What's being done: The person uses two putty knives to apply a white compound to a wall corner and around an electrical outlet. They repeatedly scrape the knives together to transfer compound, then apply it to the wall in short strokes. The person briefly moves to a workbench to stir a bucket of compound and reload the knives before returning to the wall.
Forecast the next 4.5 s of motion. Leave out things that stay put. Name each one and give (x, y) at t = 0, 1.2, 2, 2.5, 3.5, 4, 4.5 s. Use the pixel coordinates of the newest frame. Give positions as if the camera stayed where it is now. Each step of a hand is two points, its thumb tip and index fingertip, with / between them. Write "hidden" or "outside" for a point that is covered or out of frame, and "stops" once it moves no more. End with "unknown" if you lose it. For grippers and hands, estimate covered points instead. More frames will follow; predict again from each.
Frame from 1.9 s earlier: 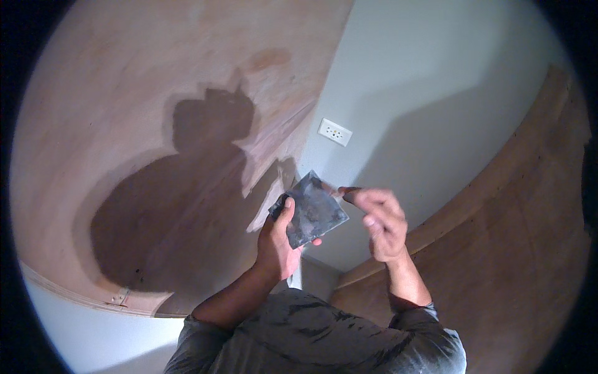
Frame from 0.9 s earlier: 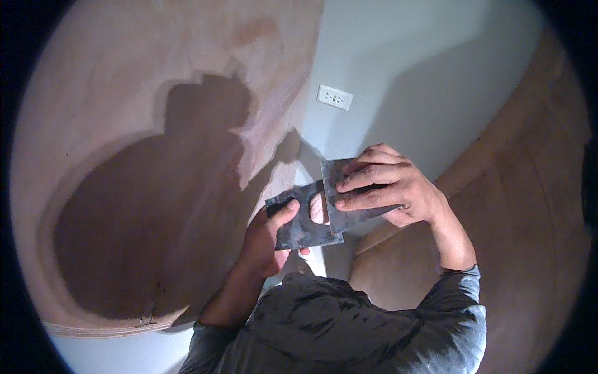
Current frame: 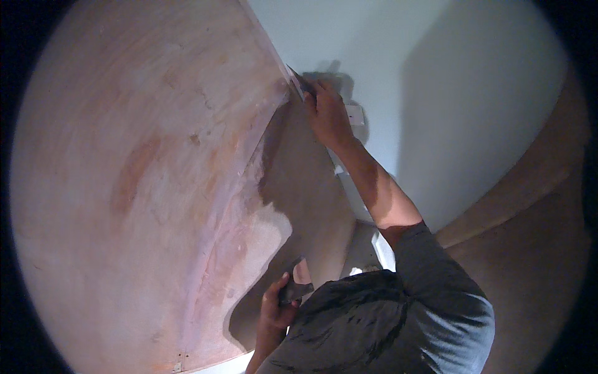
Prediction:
dark steel putty blade: (296, 282) (266, 231) (267, 203) (247, 209) (249, 254) (252, 249) (268, 191)
gray steel putty blade: (302, 83) (295, 127) (316, 168) (305, 140) (287, 86) (281, 95) (301, 169)
left hand: (285, 276)/(290, 275) (249, 229)/(258, 224) (253, 189)/(259, 184) (234, 199)/(237, 200) (241, 248)/(242, 245) (241, 241)/(245, 239) (249, 190)/(257, 186)
right hand: (309, 93)/(307, 84) (300, 137)/(298, 121) (334, 175)/(312, 173) (319, 149)/(302, 138) (283, 101)/(293, 78) (277, 115)/(285, 85) (302, 186)/(295, 160)

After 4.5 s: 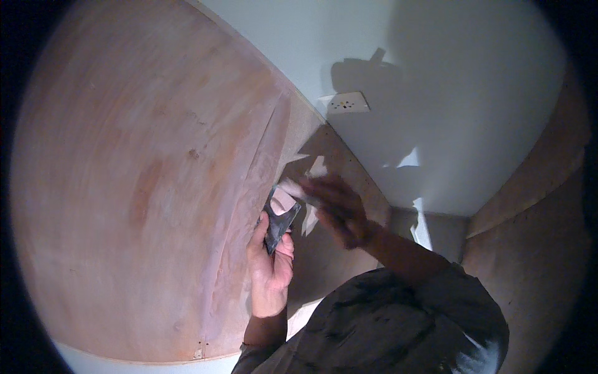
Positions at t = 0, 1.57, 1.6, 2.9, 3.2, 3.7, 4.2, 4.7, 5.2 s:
dark steel putty blade: (280, 215) (288, 234) (289, 232) (308, 264) (306, 279) (298, 278) (296, 261) (306, 239) (317, 252)
gray steel putty blade: (306, 194) (336, 201) (333, 210) (339, 231) (334, 127) (310, 105) (306, 119) (328, 240) (349, 258)
left hand: (260, 218)/(268, 212) (266, 234)/(276, 227) (267, 233)/(277, 225) (303, 282)/(304, 266) (305, 284)/(309, 271) (296, 285)/(299, 273) (298, 275)/(296, 256) (291, 243)/(302, 229) (322, 259)/(316, 256)
right hand: (312, 213)/(297, 187) (342, 210)/(338, 179) (341, 225)/(339, 194) (343, 253)/(341, 235) (335, 139)/(335, 128) (320, 116)/(315, 96) (311, 133)/(308, 113) (324, 248)/(320, 222) (351, 260)/(343, 247)

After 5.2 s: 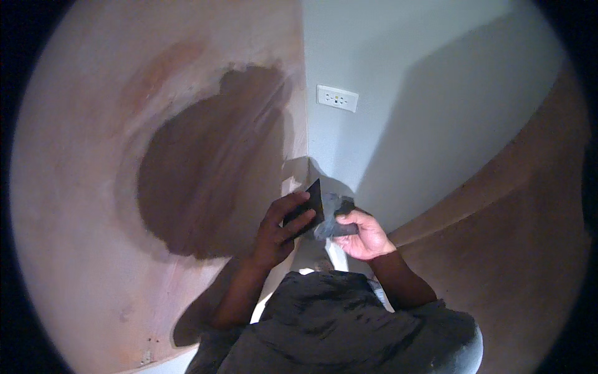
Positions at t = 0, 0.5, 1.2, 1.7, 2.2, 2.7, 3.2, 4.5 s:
dark steel putty blade: (305, 209) (270, 235) (273, 247) (268, 243) (283, 196) (295, 192) (283, 215) (259, 261)
gray steel putty blade: (336, 216) (322, 119) (311, 96) (302, 99) (328, 151) (345, 199) (331, 188) (299, 112)
left hand: (301, 223)/(313, 208) (261, 250)/(275, 230) (268, 259)/(277, 240) (263, 257)/(271, 240) (271, 197)/(279, 188) (293, 202)/(292, 185) (273, 226)/(290, 209) (258, 268)/(265, 252)
right hand: (340, 217)/(327, 207) (321, 132)/(322, 119) (314, 107)/(315, 92) (301, 114)/(307, 94) (326, 159)/(336, 134) (346, 209)/(343, 192) (341, 192)/(331, 188) (300, 128)/(308, 105)

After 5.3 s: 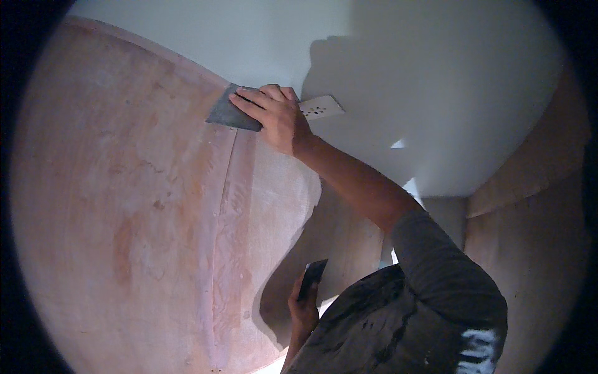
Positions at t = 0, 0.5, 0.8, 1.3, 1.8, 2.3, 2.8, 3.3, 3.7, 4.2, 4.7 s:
dark steel putty blade: (312, 279) (315, 274) (303, 256) (300, 222) (293, 227) (292, 229) (299, 228) (320, 232) (323, 264) (323, 274) (321, 280)
gray steel putty blade: (236, 108) (283, 136) (309, 151) (349, 176) (324, 207) (335, 197) (333, 228) (349, 224) (324, 149) (301, 138) (297, 143)
left hand: (314, 284)/(311, 273) (316, 280)/(314, 270) (313, 263)/(305, 249) (288, 226)/(291, 212) (283, 230)/(281, 211) (279, 234)/(276, 218) (286, 232)/(286, 219) (314, 244)/(324, 234) (324, 273)/(327, 256) (325, 282)/(327, 264) (321, 287)/(323, 270)
right hand: (263, 117)/(233, 97) (299, 142)/(276, 125) (323, 156)/(303, 142) (348, 191)/(354, 158) (326, 222)/(311, 193) (340, 205)/(329, 185) (334, 239)/(321, 224) (356, 228)/(347, 215) (330, 157)/(326, 145) (311, 149)/(306, 134) (306, 154)/(301, 133)

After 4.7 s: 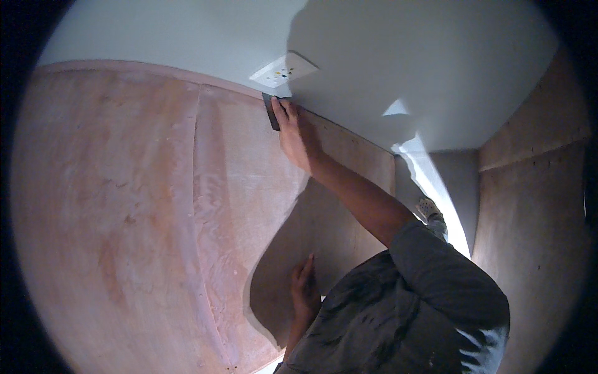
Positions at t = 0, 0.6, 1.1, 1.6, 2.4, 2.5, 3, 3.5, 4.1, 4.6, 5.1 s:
dark steel putty blade: (309, 267) (310, 265) (336, 238) (344, 235) (346, 233) (346, 233) (347, 233) (348, 256) (370, 241) (387, 256) (398, 261)
gray steel putty blade: (274, 111) (276, 135) (331, 204) (351, 212) (352, 208) (352, 208) (352, 206) (353, 214) (449, 226) (448, 280) (445, 271)
left hand: (310, 274)/(311, 257) (312, 271)/(307, 255) (334, 243)/(329, 229) (343, 237)/(337, 228) (343, 235)/(339, 226) (344, 236)/(339, 227) (345, 238)/(343, 226) (345, 270)/(349, 242) (362, 245)/(386, 233) (380, 250)/(397, 248) (394, 253)/(409, 250)
right hand: (286, 123)/(278, 99) (285, 153)/(276, 120) (344, 203)/(334, 206) (479, 199)/(452, 178) (494, 302)/(466, 294) (490, 305)/(464, 298) (491, 321)/(467, 314) (407, 189)/(389, 175) (462, 245)/(463, 224) (443, 289)/(451, 279) (449, 278)/(452, 258)

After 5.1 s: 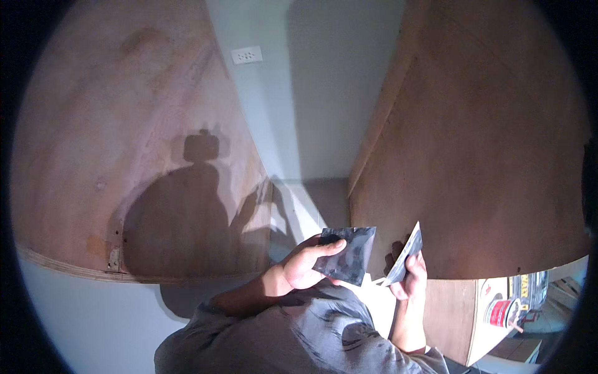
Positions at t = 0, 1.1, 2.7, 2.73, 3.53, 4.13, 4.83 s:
dark steel putty blade: (346, 254) (333, 223) (331, 246) (331, 245) (322, 226) (315, 256) (308, 244)
gray steel putty blade: (405, 255) (344, 272) (363, 281) (362, 280) (353, 289) (305, 292) (340, 274)
left hand: (341, 242)/(356, 239) (324, 218)/(341, 215) (331, 245)/(342, 247) (331, 245)/(341, 248) (322, 224)/(332, 224) (326, 244)/(326, 256) (302, 251)/(322, 238)
right hand: (414, 257)/(406, 240) (348, 277)/(371, 276) (347, 280)/(379, 281) (346, 279)/(378, 280) (354, 295)/(358, 285) (328, 286)/(327, 271) (348, 280)/(366, 267)

